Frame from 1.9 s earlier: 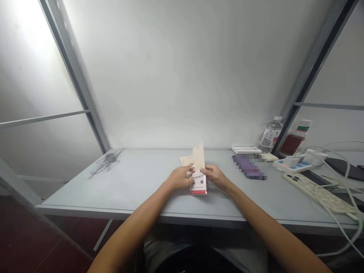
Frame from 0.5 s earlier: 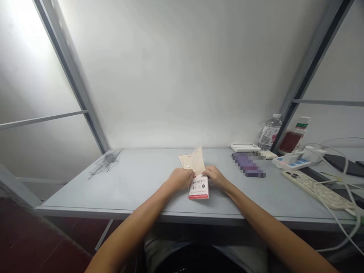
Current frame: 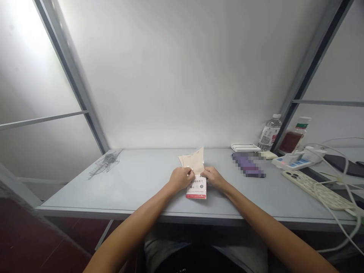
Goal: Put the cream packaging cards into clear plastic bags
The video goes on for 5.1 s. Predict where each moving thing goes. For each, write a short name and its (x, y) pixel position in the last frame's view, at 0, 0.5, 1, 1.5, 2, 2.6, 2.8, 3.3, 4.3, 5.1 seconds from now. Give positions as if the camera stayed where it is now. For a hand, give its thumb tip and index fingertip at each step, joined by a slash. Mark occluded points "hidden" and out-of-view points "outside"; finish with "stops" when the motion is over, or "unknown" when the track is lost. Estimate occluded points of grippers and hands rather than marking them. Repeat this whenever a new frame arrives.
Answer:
cream packaging card with red edge: (197, 174) (196, 172) (199, 174) (199, 174) (199, 174) (200, 174) (201, 169) (202, 167) (194, 168) (165, 167)
clear plastic bag: (197, 173) (197, 172) (200, 174) (200, 174) (201, 174) (202, 174) (202, 169) (203, 166) (203, 168) (217, 168)
left hand: (191, 172)/(191, 178) (191, 171)/(190, 176) (193, 173)/(191, 175) (193, 174)/(191, 176) (191, 175)/(191, 178) (192, 172)/(191, 173) (189, 166)/(189, 167) (190, 164)/(191, 163) (189, 161)/(185, 167) (184, 165)/(176, 161)
right hand: (201, 174)/(203, 179) (199, 172)/(201, 178) (196, 170)/(195, 171) (196, 171)/(195, 172) (196, 172)/(196, 173) (196, 170)/(196, 170) (198, 167)/(196, 167) (200, 167)/(196, 163) (200, 163)/(200, 171) (215, 162)/(223, 160)

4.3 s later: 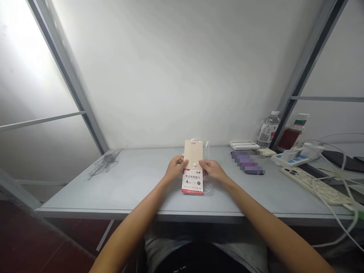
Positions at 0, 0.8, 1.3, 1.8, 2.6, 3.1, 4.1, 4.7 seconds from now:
cream packaging card with red edge: (193, 167) (169, 166) stops
cream packaging card with red edge: (186, 161) (186, 161) (194, 165) (197, 156) (205, 158) (203, 161) (206, 162) (207, 164)
clear plastic bag: (201, 167) (216, 167) (221, 166) hidden hidden hidden hidden hidden
clear plastic bag: hidden (192, 168) (192, 168) (193, 159) (198, 159) (198, 161) (201, 163) (201, 164)
left hand: (188, 160)/(184, 166) (183, 164)/(175, 160) (187, 170)/(184, 172) (187, 162)/(186, 165) (190, 162)/(192, 165) (189, 164)/(191, 166) stops
right hand: (198, 161)/(199, 169) (214, 160)/(222, 159) (201, 159)/(200, 163) (201, 152)/(203, 158) (199, 164)/(198, 165) (200, 166)/(199, 167) (198, 161)/(197, 159) (198, 162)/(197, 159)

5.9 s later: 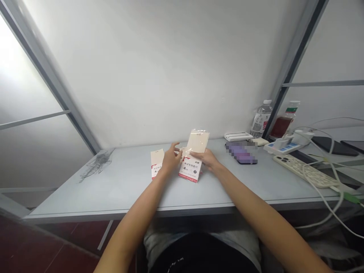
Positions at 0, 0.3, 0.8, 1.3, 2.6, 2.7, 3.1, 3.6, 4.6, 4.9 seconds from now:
cream packaging card with red edge: (195, 155) (192, 155) (191, 155) (190, 157) (159, 161) stops
cream packaging card with red edge: (185, 159) (185, 159) (185, 159) (185, 159) (185, 159) (185, 159) (185, 159) (189, 156) (197, 149) (193, 153)
clear plastic bag: (195, 155) (193, 154) (193, 154) (192, 156) (211, 157) (212, 157) (213, 159) hidden hidden hidden
clear plastic bag: hidden hidden hidden hidden (188, 161) (188, 161) (188, 161) (191, 157) (198, 149) (194, 153)
left hand: (181, 151)/(180, 144) (181, 149)/(182, 145) (182, 147)/(184, 148) (187, 153)/(186, 156) (155, 158)/(153, 158) (154, 160)/(151, 158) (184, 160)/(176, 157) unknown

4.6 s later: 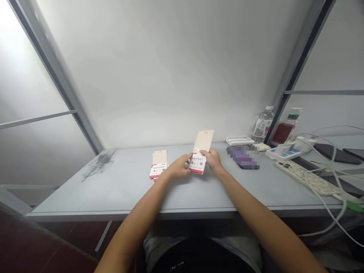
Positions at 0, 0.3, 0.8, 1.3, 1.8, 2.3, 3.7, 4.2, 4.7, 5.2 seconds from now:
cream packaging card with red edge: (201, 152) (197, 156) (198, 159) (197, 161) (197, 162) (197, 162) (196, 159) (197, 159) (193, 156) (191, 156)
clear plastic bag: (201, 152) (197, 156) (198, 158) (197, 160) (197, 161) (198, 161) (197, 158) (197, 157) (194, 155) (199, 155)
left hand: (190, 170)/(194, 154) (189, 159)/(190, 158) (188, 161)/(187, 165) (186, 164)/(189, 164) (186, 165)/(190, 165) (187, 165)/(190, 164) (184, 153)/(183, 149) (187, 153)/(188, 156) (188, 153)/(186, 158) (187, 153)/(183, 158)
right hand: (200, 152)/(200, 154) (196, 157)/(195, 160) (195, 157)/(194, 156) (193, 159)/(194, 158) (193, 160)/(194, 158) (193, 160)/(194, 158) (194, 152)/(192, 156) (194, 151)/(193, 156) (196, 150)/(194, 158) (201, 148)/(199, 156)

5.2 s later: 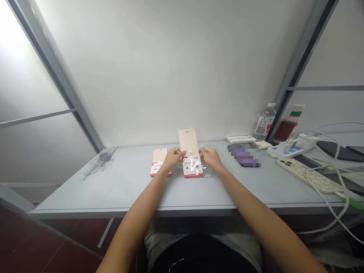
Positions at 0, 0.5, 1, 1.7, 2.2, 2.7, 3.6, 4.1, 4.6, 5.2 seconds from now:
cream packaging card with red edge: (191, 154) (163, 159) (163, 164) (163, 164) (163, 164) (161, 163) (178, 155) (185, 159) (183, 155) (183, 153)
clear plastic bag: (199, 153) (214, 158) (215, 162) (215, 162) (215, 162) (213, 160) (210, 158) (204, 154) (201, 153) (197, 155)
left hand: (186, 151)/(183, 156) (161, 155)/(157, 157) (173, 149)/(172, 155) (172, 151)/(166, 155) (167, 163)/(155, 159) (164, 162)/(154, 159) (178, 153)/(180, 150) (184, 156)/(182, 150) (181, 152)/(178, 144) (179, 150)/(177, 140)
right hand: (201, 146)/(199, 155) (217, 150)/(218, 156) (206, 146)/(203, 148) (210, 144)/(208, 148) (209, 157)/(223, 155) (214, 156)/(223, 152) (210, 146)/(214, 150) (206, 148)/(209, 150) (203, 151)/(194, 145) (198, 149)/(187, 155)

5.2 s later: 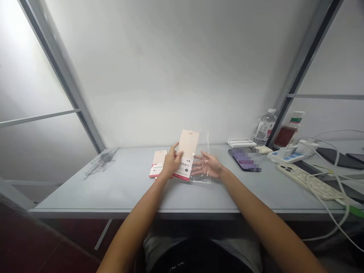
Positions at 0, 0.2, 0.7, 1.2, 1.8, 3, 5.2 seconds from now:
cream packaging card with red edge: (159, 164) (159, 164) (159, 164) (159, 164) (159, 164) (159, 164) (164, 157)
cream packaging card with red edge: (186, 155) (184, 153) (184, 153) (192, 156) (194, 158) (194, 161) (188, 162)
clear plastic bag: (200, 158) (199, 156) (197, 157) (196, 157) (194, 158) (194, 161) (188, 162)
right hand: (200, 151)/(189, 157) (200, 152)/(189, 159) (198, 154)/(187, 164) (193, 156)/(187, 159) (197, 153)/(192, 161) (194, 158)/(191, 165) (214, 150)/(214, 147)

